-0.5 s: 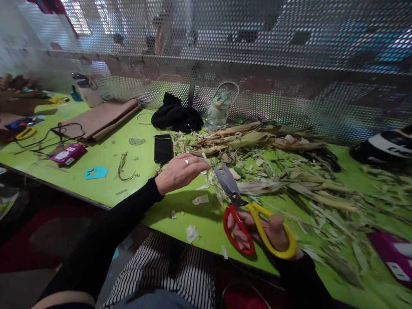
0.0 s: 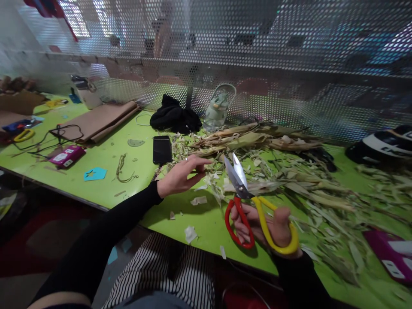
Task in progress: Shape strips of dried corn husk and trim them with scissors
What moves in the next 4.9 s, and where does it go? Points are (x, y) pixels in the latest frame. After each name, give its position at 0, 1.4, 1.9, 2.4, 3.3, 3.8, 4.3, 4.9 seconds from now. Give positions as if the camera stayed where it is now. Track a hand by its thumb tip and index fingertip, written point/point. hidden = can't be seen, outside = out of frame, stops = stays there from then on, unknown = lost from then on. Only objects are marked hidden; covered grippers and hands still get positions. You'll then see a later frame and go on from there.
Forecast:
scissors with red and yellow handles: (245, 197) hidden (232, 203) (240, 200) (234, 202) (239, 200) (236, 206) (248, 193)
small corn husk strip: (211, 163) (202, 161) (201, 162) (206, 166) (209, 165) (199, 158) (202, 163) (202, 164)
left hand: (204, 174)/(210, 166) (197, 160)/(197, 156) (199, 160)/(199, 155) (206, 170)/(210, 164) (206, 170)/(211, 163) (203, 163)/(204, 158) (205, 169)/(208, 162) (203, 166)/(205, 157)

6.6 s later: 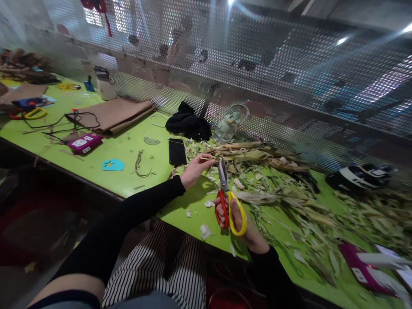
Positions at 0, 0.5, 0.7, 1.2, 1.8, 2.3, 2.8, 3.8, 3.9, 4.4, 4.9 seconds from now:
scissors with red and yellow handles: (225, 191) (225, 190) (225, 190) (225, 191) (230, 198) (229, 197) (230, 197) (242, 201) (241, 201) (238, 200) (229, 197)
right hand: (229, 197)/(216, 203) (228, 195)/(215, 203) (228, 193)/(217, 203) (229, 194)/(219, 205) (237, 206)/(224, 213) (237, 204)/(221, 213) (235, 204)/(222, 212) (247, 207)/(233, 214) (242, 207)/(234, 214) (240, 208)/(229, 212) (245, 205)/(220, 211)

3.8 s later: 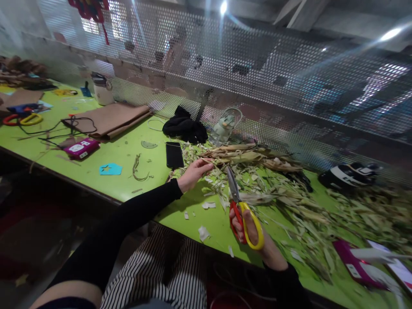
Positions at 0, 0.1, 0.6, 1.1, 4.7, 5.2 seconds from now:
scissors with red and yellow handles: (238, 202) (237, 202) (234, 200) (225, 198) (235, 209) (248, 198)
right hand: (242, 207)/(230, 215) (238, 207)/(231, 215) (236, 208)/(226, 212) (240, 205)/(217, 212) (244, 217)/(223, 224) (236, 203)/(244, 208)

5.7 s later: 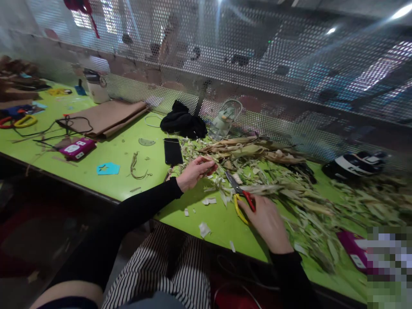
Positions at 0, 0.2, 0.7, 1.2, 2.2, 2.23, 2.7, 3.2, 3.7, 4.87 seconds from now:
scissors with red and yellow handles: (238, 192) (260, 204) (260, 204) (260, 204) (260, 204) (260, 204) (260, 204) (240, 194) (261, 187) hidden
small corn husk strip: (215, 165) (216, 165) (221, 171) (223, 178) (223, 177) (223, 177) (227, 176) (217, 173) (216, 168) (214, 165)
left hand: (215, 161)/(210, 162) (217, 164)/(212, 165) (224, 172)/(219, 173) (225, 178)/(218, 180) (223, 173)/(217, 177) (222, 173)/(217, 177) (226, 175)/(221, 179) (219, 170)/(215, 170) (218, 166)/(212, 165) (221, 166)/(213, 166)
right hand: (238, 196)/(243, 196) (227, 181)/(227, 180) (222, 174)/(222, 180) (225, 178)/(225, 183) (226, 177)/(228, 184) (226, 177)/(229, 184) (227, 175)/(228, 180) (250, 205)/(249, 198) (254, 201)/(259, 202) unknown

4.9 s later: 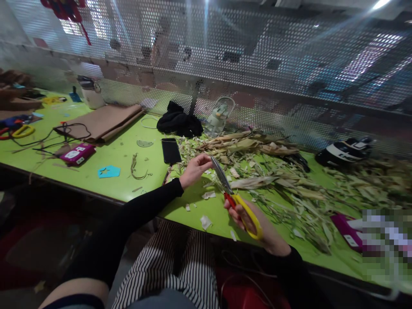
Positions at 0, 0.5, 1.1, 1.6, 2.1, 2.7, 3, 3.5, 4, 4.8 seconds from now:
scissors with red and yellow handles: hidden (234, 191) (239, 188) (233, 193) (224, 190) (223, 189) (246, 184) (244, 186) (256, 198) (256, 198)
small corn husk strip: (212, 161) (216, 162) (219, 167) (216, 162) (211, 163) (209, 163) (213, 161) (213, 162) (222, 173) (219, 175)
left hand: (218, 162)/(211, 163) (217, 159)/(210, 161) (219, 164)/(212, 165) (217, 162)/(210, 163) (218, 166)/(210, 166) (219, 166)/(210, 165) (216, 159)/(210, 162) (215, 160)/(209, 163) (222, 171)/(215, 171) (222, 174)/(215, 175)

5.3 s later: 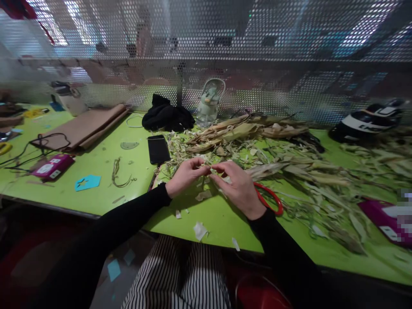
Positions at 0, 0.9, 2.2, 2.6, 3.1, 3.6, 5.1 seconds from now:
left hand: (214, 166)/(207, 169) (212, 166)/(207, 170) (211, 167)/(209, 169) (209, 167)/(207, 169) (215, 174)/(212, 177) (214, 168)/(209, 171) (211, 162)/(210, 161)
right hand: (212, 173)/(211, 168) (213, 171)/(211, 171) (212, 167)/(215, 169) (209, 170)/(213, 171) (212, 166)/(217, 165) (211, 166)/(214, 164) (207, 172)/(209, 176)

